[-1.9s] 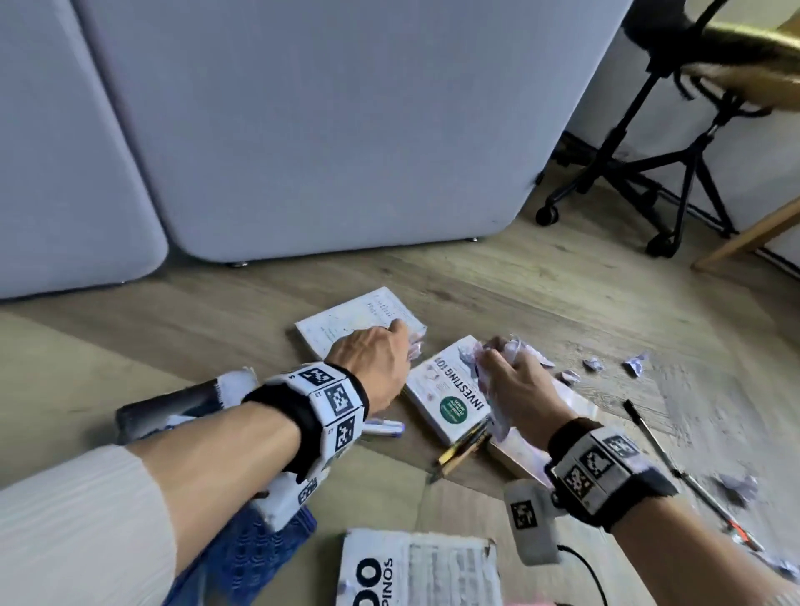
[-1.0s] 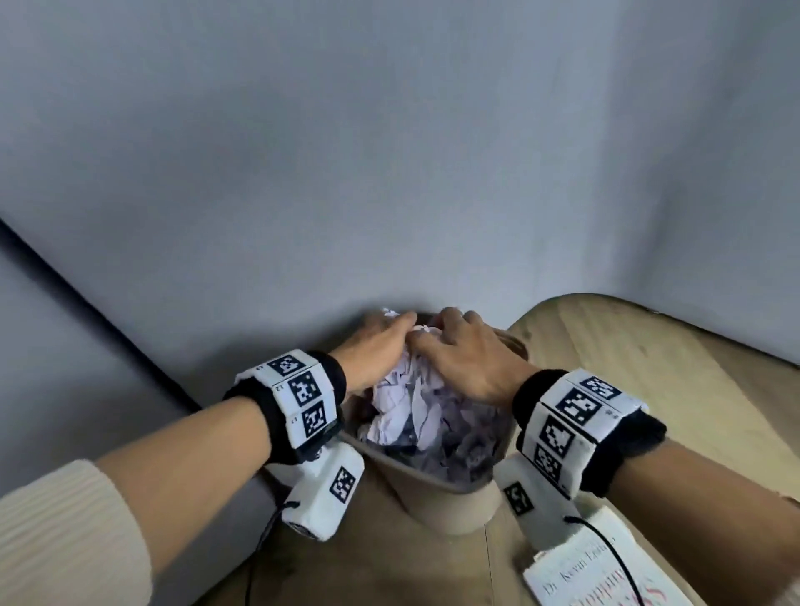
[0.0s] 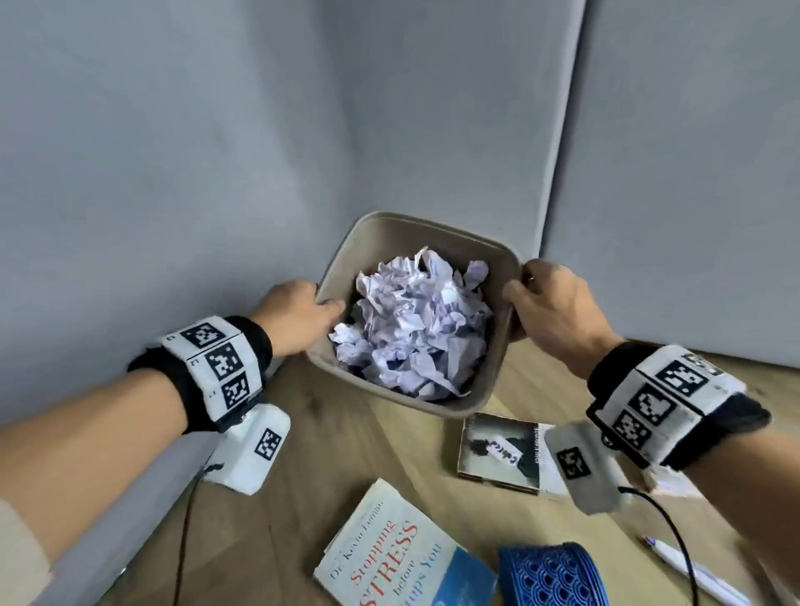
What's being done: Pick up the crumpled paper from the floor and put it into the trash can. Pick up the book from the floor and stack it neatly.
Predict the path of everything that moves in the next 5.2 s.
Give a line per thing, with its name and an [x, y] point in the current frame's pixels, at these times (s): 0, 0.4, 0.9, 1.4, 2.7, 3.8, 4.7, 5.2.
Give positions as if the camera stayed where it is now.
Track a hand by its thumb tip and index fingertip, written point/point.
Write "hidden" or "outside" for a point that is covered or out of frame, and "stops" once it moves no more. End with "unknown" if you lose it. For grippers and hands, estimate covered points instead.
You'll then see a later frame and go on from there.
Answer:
beige trash can: [416, 315] [705, 294] outside outside outside stops
left hand: [342, 298]/[326, 315] [582, 261]/[567, 278] outside outside outside outside outside outside
right hand: [508, 285]/[511, 302] outside outside unknown

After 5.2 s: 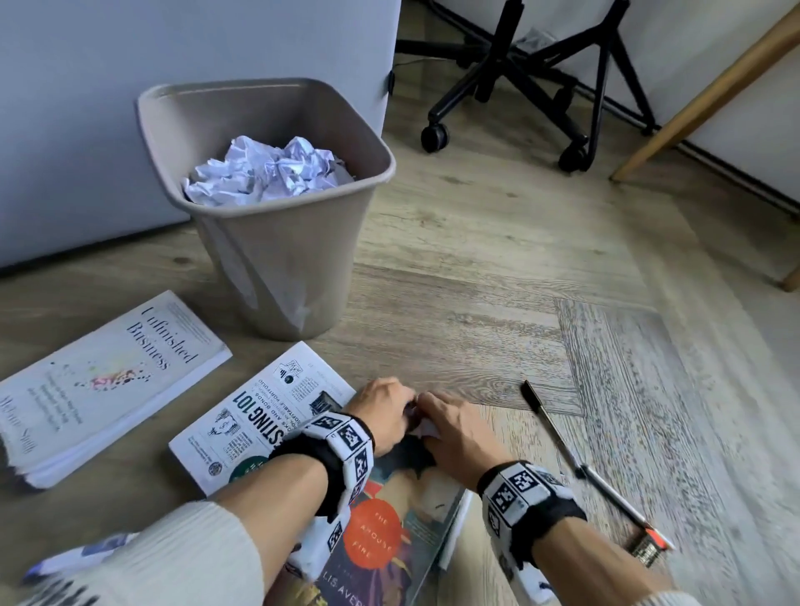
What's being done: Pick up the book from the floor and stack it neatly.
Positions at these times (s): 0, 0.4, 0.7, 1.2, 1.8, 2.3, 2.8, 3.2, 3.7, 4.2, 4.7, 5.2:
long crumpled paper: [386, 355] [362, 355] [180, 132] [180, 166] hidden hidden hidden hidden hidden hidden hidden hidden
pointed crumpled paper: [459, 348] [467, 365] [409, 156] [277, 172] hidden hidden hidden hidden hidden hidden hidden hidden
left hand: [408, 406]/[413, 404] [372, 340]/[372, 338] [182, 109]/[121, 107] [159, 179]/[180, 165] outside outside outside outside outside unknown
right hand: [425, 435]/[416, 418] [458, 373]/[480, 380] [400, 157]/[427, 157] [268, 159]/[263, 150] outside outside outside outside outside outside outside outside

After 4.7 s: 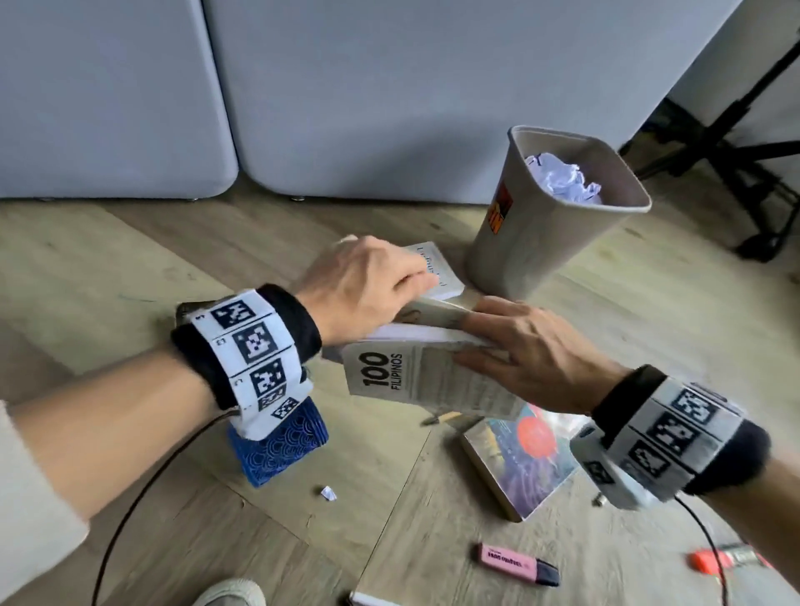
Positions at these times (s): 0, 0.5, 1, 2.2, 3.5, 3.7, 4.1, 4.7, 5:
100 Filipinos book: [425, 372] [424, 380] [358, 370] [339, 307] [438, 458] [426, 466] [431, 479] [432, 474] [422, 467]
white and blue Stopping Stress book: [419, 315] [429, 281] [354, 269] [322, 189] [456, 421] [441, 362] hidden hidden hidden
white Unfinished Business book: [435, 269] [435, 269] [435, 269] [422, 218] [443, 404] [426, 360] hidden hidden hidden
blue pen holder: [279, 444] [279, 444] [279, 444] [279, 444] [279, 444] [279, 444] [275, 415] [315, 379] [307, 373]
left hand: [438, 278]/[408, 284] [432, 366]/[414, 357] [363, 355]/[345, 348] [330, 274]/[329, 271] [425, 471]/[421, 421] [422, 445]/[397, 420] [276, 456]/[269, 396] [314, 352]/[324, 394] [273, 373]/[299, 409]
right hand: [455, 352]/[453, 332] [459, 381]/[439, 389] [494, 352]/[539, 348] [442, 215]/[445, 216] [445, 470]/[448, 420] [443, 457]/[452, 421] [445, 462]/[452, 431] [448, 461]/[454, 423] [435, 447]/[441, 429]

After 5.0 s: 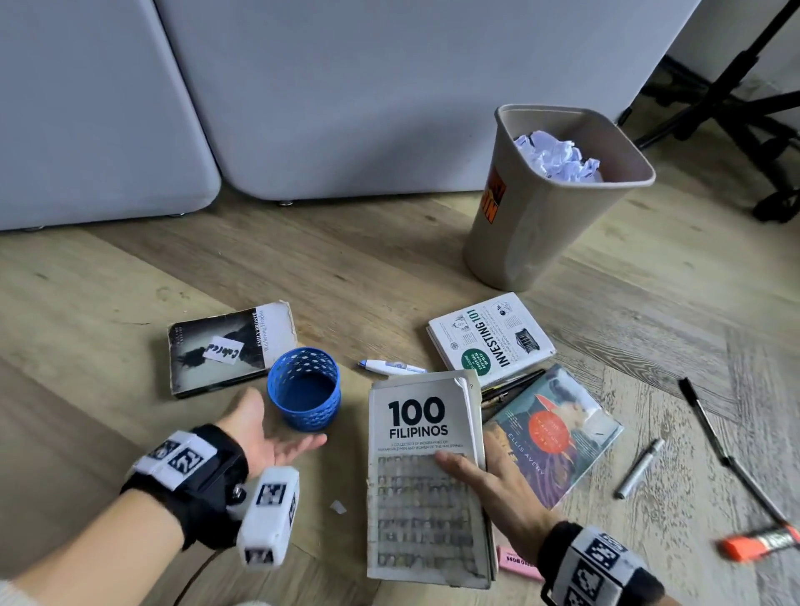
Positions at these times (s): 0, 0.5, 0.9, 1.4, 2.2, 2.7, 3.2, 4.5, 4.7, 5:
100 Filipinos book: [428, 477] [415, 470] [403, 446] [401, 448] [375, 519] [385, 507] [399, 521] stops
The Teahouse Fire book: [552, 434] [552, 434] [532, 444] [551, 412] [409, 442] [410, 426] [432, 508] stops
Investing 101 book: [491, 339] [491, 339] [491, 339] [491, 339] [491, 339] [491, 338] [544, 344] [407, 422] stops
Wuthering Heights book: [232, 349] [232, 349] [232, 349] [232, 349] [232, 349] [232, 349] [232, 349] [237, 345] [258, 339] [292, 319]
left hand: [271, 389]/[301, 422] [425, 464]/[379, 456] [407, 430]/[351, 426] [395, 412]/[344, 425] [407, 417]/[398, 427] [400, 411]/[395, 407] [395, 413]/[369, 453] [220, 344]/[187, 377] [245, 350]/[209, 373] [263, 343]/[260, 348]
right hand: [439, 457]/[446, 434] [493, 423]/[507, 425] [559, 446]/[588, 448] [606, 365]/[599, 341] [523, 353]/[558, 337] [506, 344]/[520, 361] [560, 375]/[550, 363] [425, 429]/[453, 460] [425, 430]/[449, 460] [429, 429]/[449, 455]

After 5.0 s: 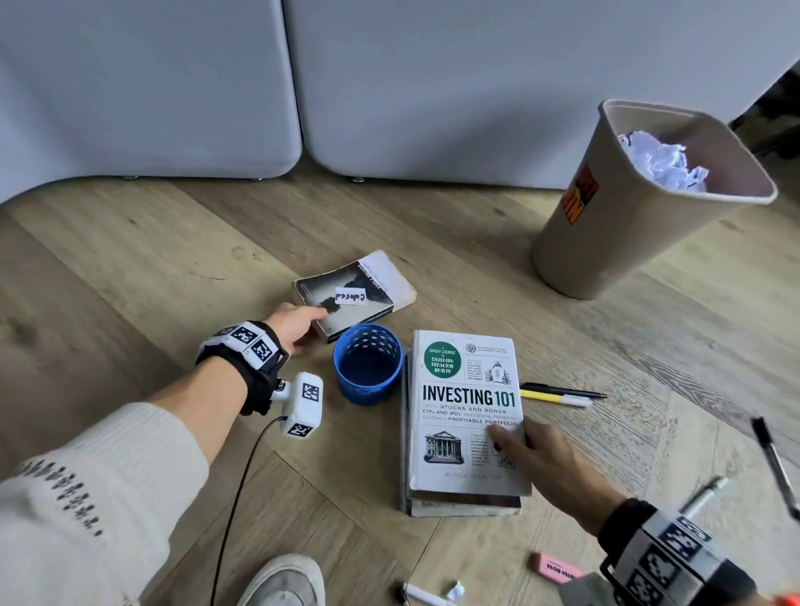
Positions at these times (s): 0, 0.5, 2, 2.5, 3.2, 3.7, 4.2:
Investing 101 book: [466, 412] [466, 412] [466, 412] [457, 348] [514, 377] [529, 353] [580, 177]
Wuthering Heights book: [355, 295] [391, 202] [477, 426] [458, 434] [503, 470] [510, 465] [541, 354]
left hand: [327, 314]/[324, 318] [329, 201]/[343, 186] [438, 421]/[372, 441] [449, 362]/[445, 387] [506, 414]/[447, 397] [517, 416]/[491, 380] [553, 219]/[504, 204]
right hand: [490, 424]/[503, 453] [583, 449]/[571, 446] [514, 400]/[513, 406] [474, 416]/[465, 410] [523, 445]/[491, 445] [550, 410]/[510, 409] [619, 260]/[541, 293]

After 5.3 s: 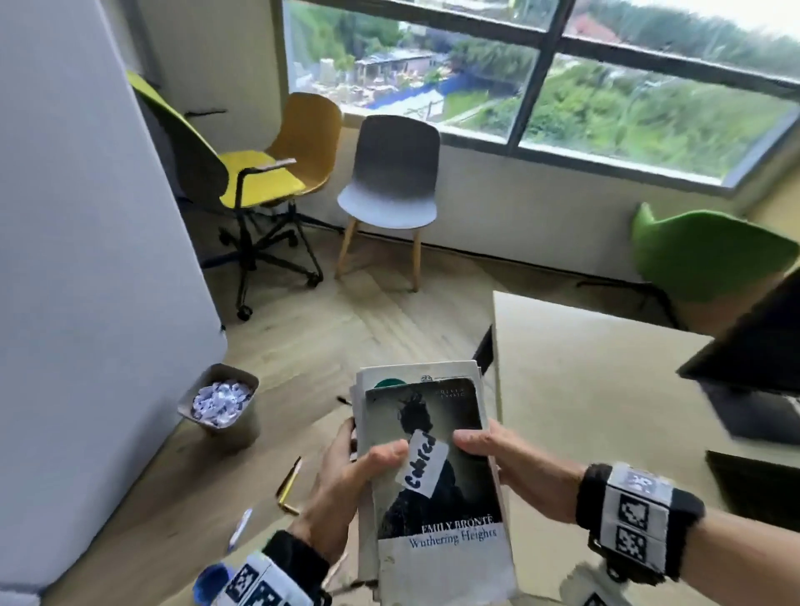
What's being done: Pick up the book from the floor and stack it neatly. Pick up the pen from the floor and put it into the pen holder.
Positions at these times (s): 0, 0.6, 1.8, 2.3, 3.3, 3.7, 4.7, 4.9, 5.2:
The Teahouse Fire book: hidden [708, 426] hidden hidden [627, 455] hidden hidden hidden hidden
Investing 101 book: [419, 374] [752, 453] [708, 456] [717, 444] [639, 450] hidden hidden hidden hidden
Wuthering Heights book: [434, 487] [701, 505] [714, 473] [728, 461] hidden hidden hidden hidden hidden
black-capped pen: [314, 587] [314, 587] [314, 587] [314, 587] [314, 587] [314, 587] [326, 574] [323, 558] [330, 580]
white pen: [333, 572] [333, 572] [333, 572] [333, 572] [333, 572] [333, 572] [333, 572] [333, 572] [334, 589]
left hand: [404, 453]/[394, 431] [677, 508]/[649, 380] [714, 445]/[655, 447] [713, 428]/[634, 429] [307, 519]/[301, 532] [249, 580]/[244, 586] [317, 566]/[316, 566] [294, 566]/[290, 578] [274, 588]/[279, 592]
right hand: [449, 439]/[437, 410] [719, 525]/[709, 435] [722, 451]/[691, 450] [739, 442]/[710, 443] [374, 490]/[381, 473] [323, 542]/[331, 531] [335, 564]/[337, 566] [329, 543]/[330, 545] [338, 592]/[333, 571]

